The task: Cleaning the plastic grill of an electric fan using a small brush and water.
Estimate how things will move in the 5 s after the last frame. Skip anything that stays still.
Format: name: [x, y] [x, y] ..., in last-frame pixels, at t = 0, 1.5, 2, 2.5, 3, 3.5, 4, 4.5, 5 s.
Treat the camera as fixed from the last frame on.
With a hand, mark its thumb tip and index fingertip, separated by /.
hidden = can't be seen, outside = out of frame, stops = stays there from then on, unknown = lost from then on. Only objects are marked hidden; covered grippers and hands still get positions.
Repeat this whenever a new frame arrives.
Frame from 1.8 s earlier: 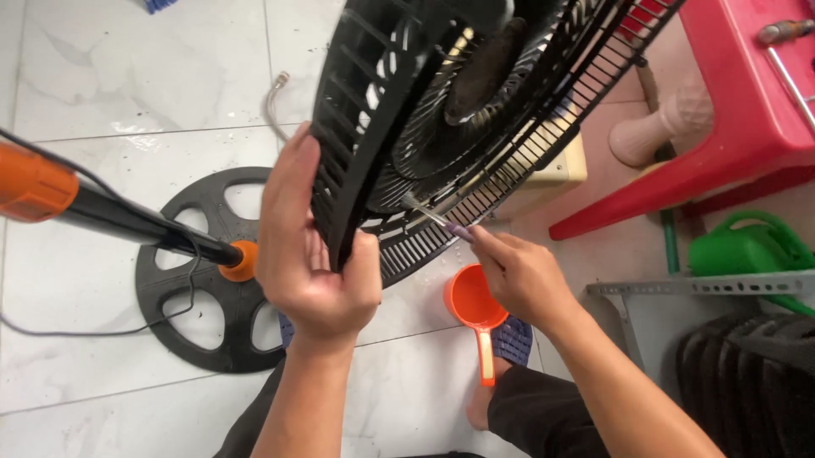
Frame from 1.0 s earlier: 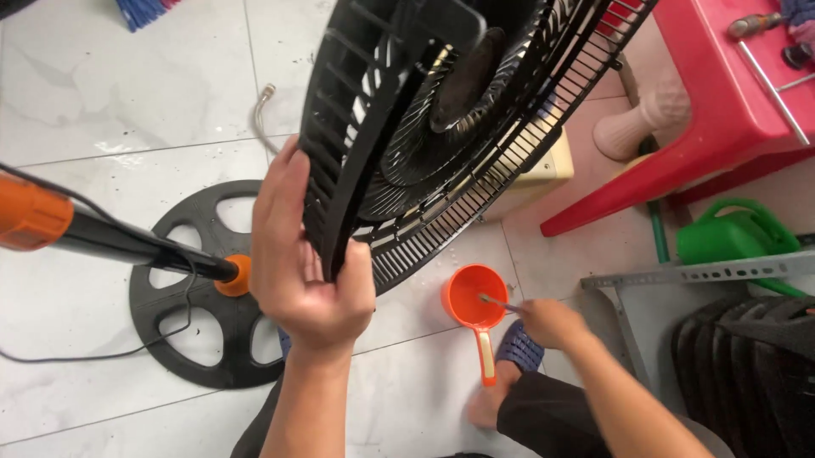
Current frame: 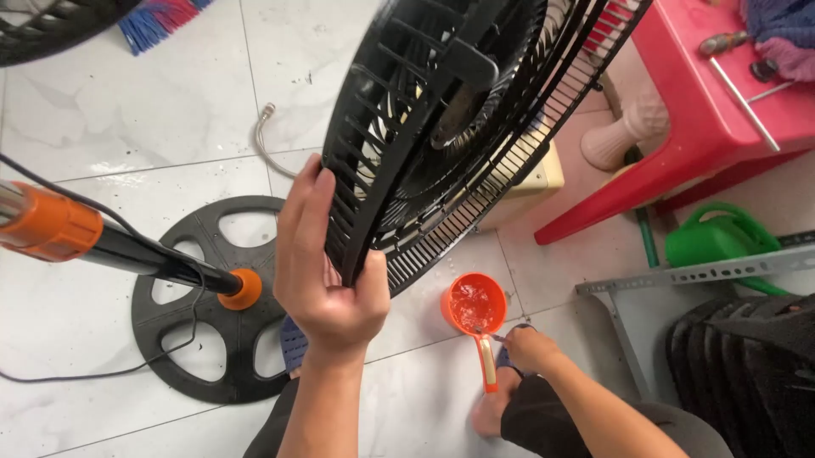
black plastic fan grill: [458, 108] [458, 101] [461, 107] [467, 106] [465, 110] [460, 104] [463, 104] [473, 102] [494, 116]
purple and white toothbrush: [497, 337] [449, 226] [445, 233] [433, 251] [451, 224] [450, 232] [444, 232] [453, 225] [472, 240]
left hand: [354, 240]/[328, 183] [342, 237]/[319, 184] [343, 238]/[318, 188] [345, 234]/[316, 185] [346, 234]/[321, 183] [345, 231]/[320, 179] [349, 234]/[321, 183] [351, 234]/[331, 182] [360, 236]/[351, 186]
right hand: [517, 341]/[515, 346] [470, 250]/[461, 234] [467, 263]/[459, 262] [467, 258]/[469, 266] [480, 246]/[470, 227] [482, 250]/[467, 232] [474, 252]/[462, 239] [483, 240]/[472, 237] [502, 258]/[489, 245]

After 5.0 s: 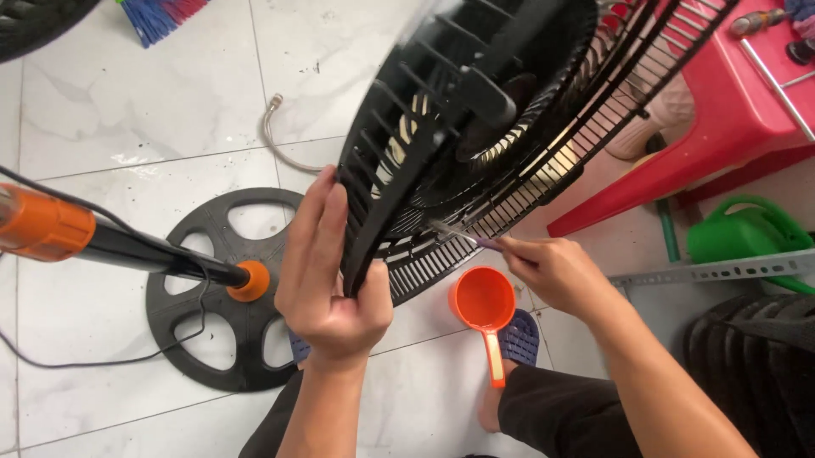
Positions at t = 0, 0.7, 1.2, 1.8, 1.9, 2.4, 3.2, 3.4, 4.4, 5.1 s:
black plastic fan grill: [490, 117] [470, 112] [441, 104] [443, 102] [442, 108] [437, 105] [446, 102] [431, 112] [425, 98] [428, 100]
purple and white toothbrush: [476, 239] [469, 225] [442, 238] [451, 221] [447, 232] [470, 251] [503, 310] [517, 321] [455, 222] [455, 216]
left hand: [348, 246]/[334, 195] [324, 242]/[305, 196] [307, 234]/[276, 192] [312, 236]/[282, 194] [310, 236]/[280, 193] [311, 232]/[286, 189] [311, 231]/[285, 187] [314, 235]/[281, 192] [309, 233]/[279, 184] [308, 235]/[281, 191]
right hand: [507, 259]/[494, 245] [499, 245]/[484, 229] [482, 253]/[471, 245] [478, 253]/[469, 234] [482, 246]/[475, 232] [506, 270]/[494, 251] [521, 324]/[517, 329] [536, 334]/[537, 336] [477, 244]/[476, 230] [474, 236]/[473, 224]

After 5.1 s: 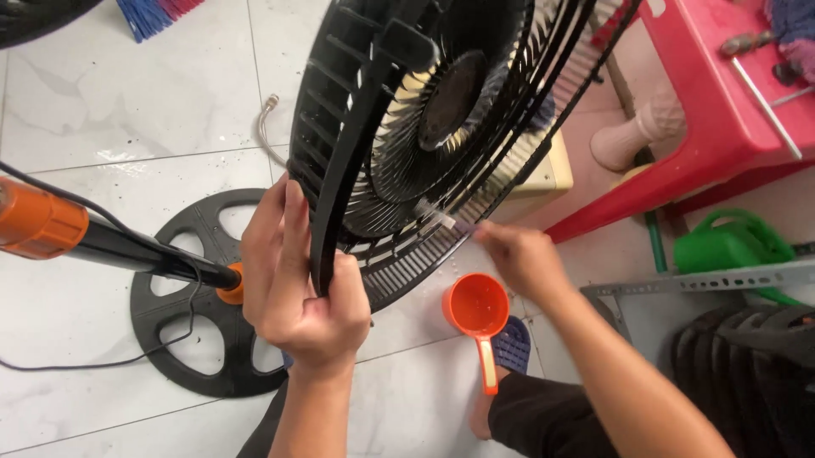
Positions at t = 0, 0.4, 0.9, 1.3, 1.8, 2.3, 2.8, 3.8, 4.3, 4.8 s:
black plastic fan grill: [447, 108] [448, 108] [463, 111] [462, 104] [458, 115] [464, 108] [456, 117] [458, 112] [442, 107] [450, 110]
purple and white toothbrush: [456, 224] [456, 222] [444, 242] [454, 225] [468, 215] [448, 234] [444, 250] [455, 233] [462, 229] [515, 268]
left hand: [318, 239]/[296, 194] [314, 239]/[293, 196] [323, 239]/[299, 196] [317, 237]/[292, 194] [324, 241]/[293, 194] [326, 241]/[300, 196] [319, 240]/[295, 194] [313, 230]/[284, 180] [306, 228]/[282, 183] [311, 235]/[288, 191]
right hand: [474, 245]/[474, 233] [472, 249]/[468, 237] [469, 252]/[466, 245] [477, 241]/[477, 230] [483, 239]/[482, 224] [473, 248]/[473, 238] [471, 268]/[468, 264] [480, 260]/[469, 245] [485, 254]/[481, 237] [532, 278]/[541, 285]

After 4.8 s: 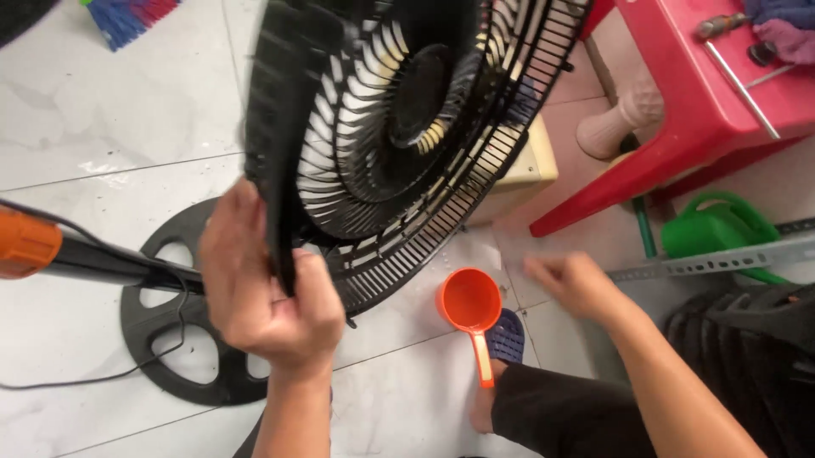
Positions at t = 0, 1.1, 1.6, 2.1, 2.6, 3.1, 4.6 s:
black plastic fan grill: [415, 104] [402, 103] [408, 105] [411, 107] [415, 105] [424, 108] [452, 120]
purple and white toothbrush: [504, 258] [449, 232] [438, 229] [435, 232] [430, 236] [431, 231] [452, 229]
left hand: [283, 240]/[254, 196] [262, 230]/[227, 183] [264, 234]/[235, 190] [270, 240]/[242, 191] [273, 243]/[248, 193] [290, 243]/[263, 195] [294, 217]/[275, 161]
right hand: [522, 267]/[530, 273] [478, 247]/[471, 235] [468, 233]/[463, 232] [462, 241]/[456, 233] [465, 237]/[459, 235] [452, 240]/[449, 237] [472, 236]/[467, 226]

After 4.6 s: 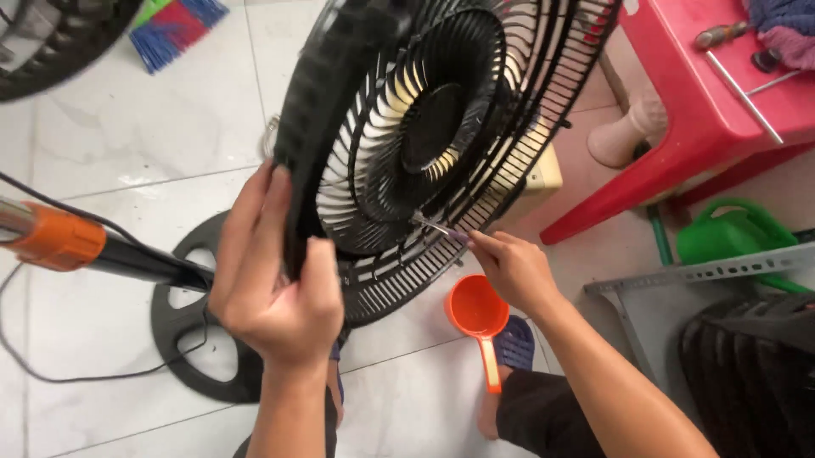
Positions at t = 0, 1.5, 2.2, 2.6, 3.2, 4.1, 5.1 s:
black plastic fan grill: [433, 131] [547, 40] [496, 65] [458, 88] [472, 100] [473, 102] [481, 97]
purple and white toothbrush: [452, 233] [442, 193] [442, 203] [428, 222] [411, 245] [438, 226] [438, 223]
left hand: [295, 216]/[278, 168] [445, 175]/[378, 62] [384, 246]/[340, 169] [348, 235]/[290, 206] [330, 241]/[305, 211] [347, 229]/[327, 193] [346, 228]/[327, 193]
right hand: [471, 239]/[467, 230] [462, 211]/[472, 232] [466, 219]/[477, 241] [456, 244]/[448, 231] [445, 270]/[431, 250] [457, 255]/[440, 241] [459, 257]/[452, 260]

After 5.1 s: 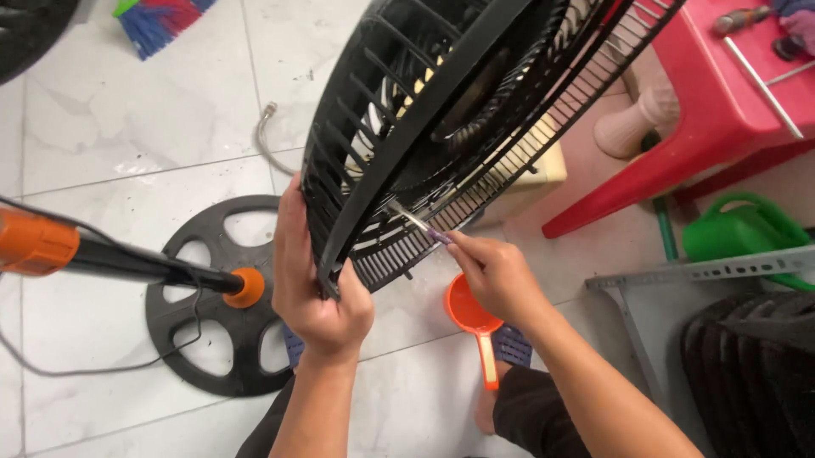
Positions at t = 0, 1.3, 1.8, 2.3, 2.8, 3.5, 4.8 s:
black plastic fan grill: [463, 104] [463, 113] [447, 100] [419, 98] [416, 101] [428, 105] [423, 102]
purple and white toothbrush: [430, 230] [439, 227] [474, 267] [497, 307] [473, 252] [414, 248] [433, 230]
left hand: [324, 244]/[299, 209] [319, 242]/[297, 205] [306, 239]/[276, 207] [305, 232]/[276, 196] [300, 233]/[273, 197] stops
right hand: [451, 265]/[444, 268] [458, 253]/[448, 235] [500, 281]/[499, 288] [513, 321]/[514, 325] [496, 273]/[486, 264] [449, 264]/[441, 250] [459, 252]/[452, 243]

